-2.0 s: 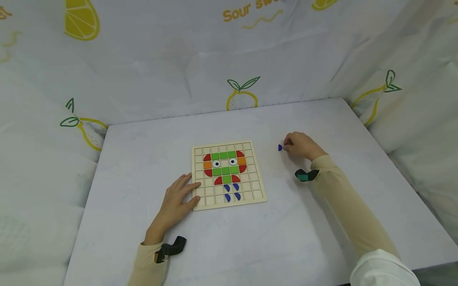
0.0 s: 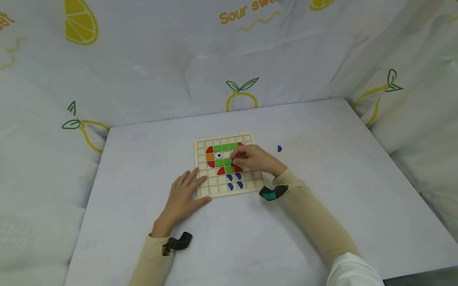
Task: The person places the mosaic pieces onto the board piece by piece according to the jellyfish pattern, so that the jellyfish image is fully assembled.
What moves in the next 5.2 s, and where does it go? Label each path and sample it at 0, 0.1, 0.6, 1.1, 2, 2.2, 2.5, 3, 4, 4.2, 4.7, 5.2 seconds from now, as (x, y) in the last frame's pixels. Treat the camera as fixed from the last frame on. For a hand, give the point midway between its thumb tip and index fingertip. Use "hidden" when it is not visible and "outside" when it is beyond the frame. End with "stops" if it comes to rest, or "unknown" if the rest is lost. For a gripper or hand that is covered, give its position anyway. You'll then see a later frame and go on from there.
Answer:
blue semicircle mosaic piece: (233, 163) (230, 166) (219, 177) stops
blue semicircle mosaic piece: (279, 149) (279, 149) (279, 149) (279, 149) (279, 149) (279, 149) (279, 149) (279, 149) (280, 148) (280, 147) (266, 148) (235, 159)
right hand: (236, 161) (234, 164) (222, 176) (221, 178) (222, 180) (221, 181) (222, 181) (230, 165) (285, 148) (285, 149) (270, 151) (239, 163)

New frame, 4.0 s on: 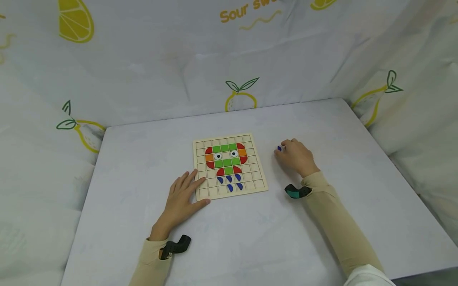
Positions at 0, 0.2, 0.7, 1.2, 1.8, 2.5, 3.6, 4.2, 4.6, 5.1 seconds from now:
blue semicircle mosaic piece: (280, 149) (279, 148) (266, 149) (235, 161) (229, 167) (225, 174) hidden (222, 189) stops
right hand: (285, 149) (284, 150) (270, 152) (239, 164) (233, 171) (229, 177) (223, 190) (225, 189) (225, 190) (227, 182)

